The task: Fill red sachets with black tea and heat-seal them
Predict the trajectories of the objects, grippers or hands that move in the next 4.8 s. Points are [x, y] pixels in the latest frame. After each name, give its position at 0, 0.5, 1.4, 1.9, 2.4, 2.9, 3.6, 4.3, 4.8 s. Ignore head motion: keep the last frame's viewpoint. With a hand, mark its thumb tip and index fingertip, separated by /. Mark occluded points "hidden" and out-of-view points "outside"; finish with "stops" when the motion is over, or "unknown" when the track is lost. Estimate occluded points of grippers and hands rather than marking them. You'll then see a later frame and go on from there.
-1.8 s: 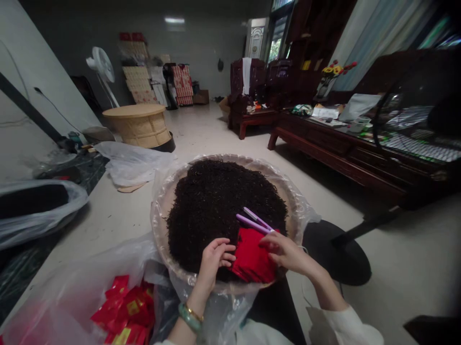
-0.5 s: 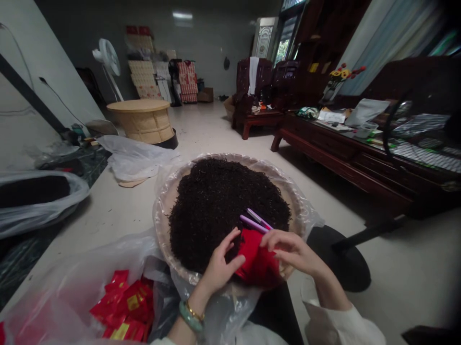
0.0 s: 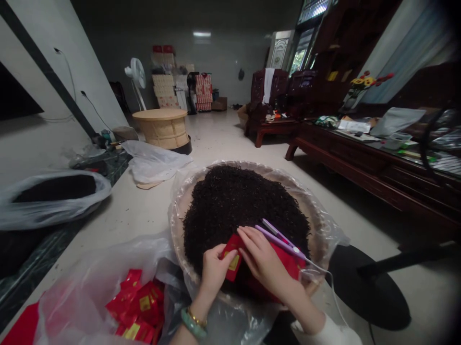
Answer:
red tea sachet with gold label: [231, 258] [234, 267] [234, 254] [241, 260] [232, 255] [229, 253] [212, 244] [206, 240] [209, 240]
left hand: [237, 251]/[238, 253] [237, 254]/[239, 257] [224, 258]/[233, 246] [231, 257]/[237, 261] [221, 247]/[226, 243] [226, 257]/[232, 240] [211, 248]/[211, 231] [207, 242]/[203, 227] [209, 242]/[206, 228]
right hand: [244, 248]/[235, 231] [241, 253]/[233, 250] [244, 256]/[241, 260] unknown

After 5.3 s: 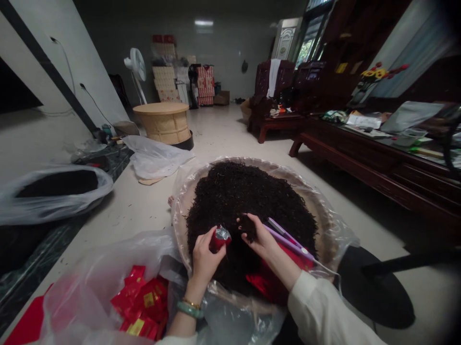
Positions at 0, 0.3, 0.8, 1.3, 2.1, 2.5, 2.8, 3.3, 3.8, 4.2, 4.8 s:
red tea sachet with gold label: [219, 240] [221, 239] [220, 241] [220, 242] [219, 242] [225, 240] [224, 241] [209, 238] [211, 240] [213, 240] [218, 239]
handful of black tea leaves: hidden [241, 224] [227, 228] [224, 231] hidden hidden hidden hidden hidden hidden hidden
left hand: [219, 243]/[217, 226] [220, 244]/[218, 226] [220, 245]/[217, 227] [222, 245]/[218, 227] [218, 247]/[216, 229] [224, 250]/[222, 231] [222, 250]/[219, 230] [208, 247]/[202, 229] [211, 248]/[204, 231] [212, 249]/[208, 231] [215, 248]/[212, 231]

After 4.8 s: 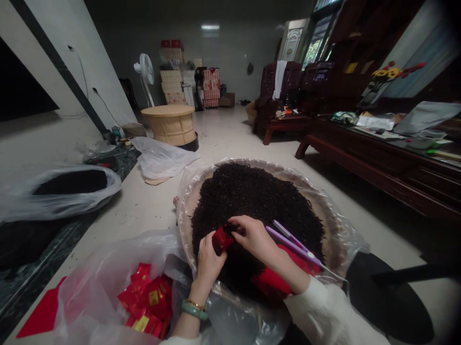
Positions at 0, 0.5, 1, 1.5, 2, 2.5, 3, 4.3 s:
red tea sachet with gold label: [223, 240] [223, 243] [223, 246] [231, 249] [231, 258] [231, 261] [229, 261] [233, 249]
left hand: [220, 249]/[216, 232] [226, 247]/[220, 235] [231, 250]/[225, 242] [235, 266]/[231, 255] [241, 271]/[237, 256] [241, 270]/[237, 261] [240, 266]/[239, 254] [242, 258]/[239, 248]
right hand: [233, 233]/[225, 224] [229, 240]/[230, 242] [235, 247]/[231, 242] [242, 250]/[245, 253] [241, 266]/[238, 261] [244, 269]/[241, 264] [245, 256]/[239, 257] [242, 249]/[240, 246]

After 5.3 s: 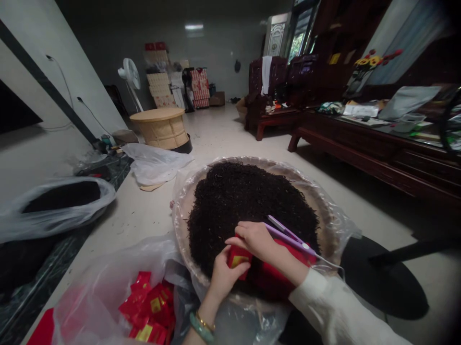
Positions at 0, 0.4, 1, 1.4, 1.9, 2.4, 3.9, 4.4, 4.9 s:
red tea sachet with gold label: [239, 261] [241, 270] [242, 270] [237, 262] [240, 263] [245, 265] [243, 270] stops
purple heat sealer: [289, 236] [289, 236] [289, 236] [286, 233] [285, 233] [270, 247] [261, 247] stops
left hand: [249, 263]/[242, 247] [241, 245]/[245, 253] [253, 262]/[248, 254] [253, 258]/[247, 253] [253, 259]/[247, 251] [256, 259]/[254, 254] [241, 242]/[241, 238] stops
right hand: [225, 242]/[238, 241] [225, 240]/[239, 240] [223, 246]/[237, 244] [261, 222]/[266, 217] [276, 235]/[278, 228] [260, 257]/[254, 239] [249, 251]/[245, 247] stops

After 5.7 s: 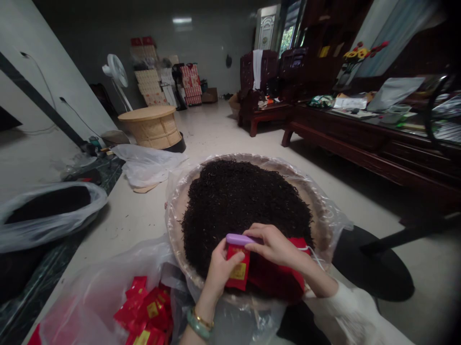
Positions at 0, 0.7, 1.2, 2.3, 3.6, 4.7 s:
purple heat sealer: [257, 242] [278, 228] stops
red tea sachet with gold label: hidden hidden hidden hidden [284, 265] [245, 251]
left hand: [245, 251]/[239, 240] [247, 257]/[241, 251] [241, 249]/[240, 249] [216, 243]/[220, 237] [288, 272]/[293, 264] [246, 255]/[248, 242]
right hand: [244, 246]/[240, 243] [267, 228]/[265, 220] [238, 244]/[243, 253] [216, 253]/[208, 246] [299, 264]/[284, 254] [254, 237]/[245, 220]

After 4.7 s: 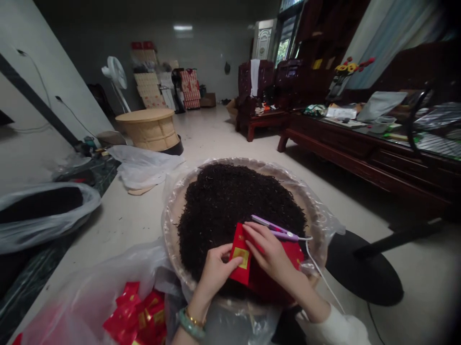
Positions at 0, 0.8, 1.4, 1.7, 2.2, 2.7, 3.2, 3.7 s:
red tea sachet with gold label: [242, 255] [228, 272] [230, 262] [228, 252] [222, 253] [214, 259] [179, 245] [181, 246]
left hand: [243, 258]/[245, 246] [225, 249]/[235, 252] [223, 252]/[229, 255] [224, 257]/[229, 241] [217, 261]/[221, 239] [215, 262]/[216, 245] [184, 247]/[176, 241] [186, 246]/[178, 239]
right hand: [251, 240]/[242, 224] [235, 255]/[234, 262] [223, 275]/[230, 277] [222, 254]/[220, 265] [221, 239]/[207, 255] [208, 249]/[208, 270] [216, 283]/[189, 258] [217, 255]/[206, 243]

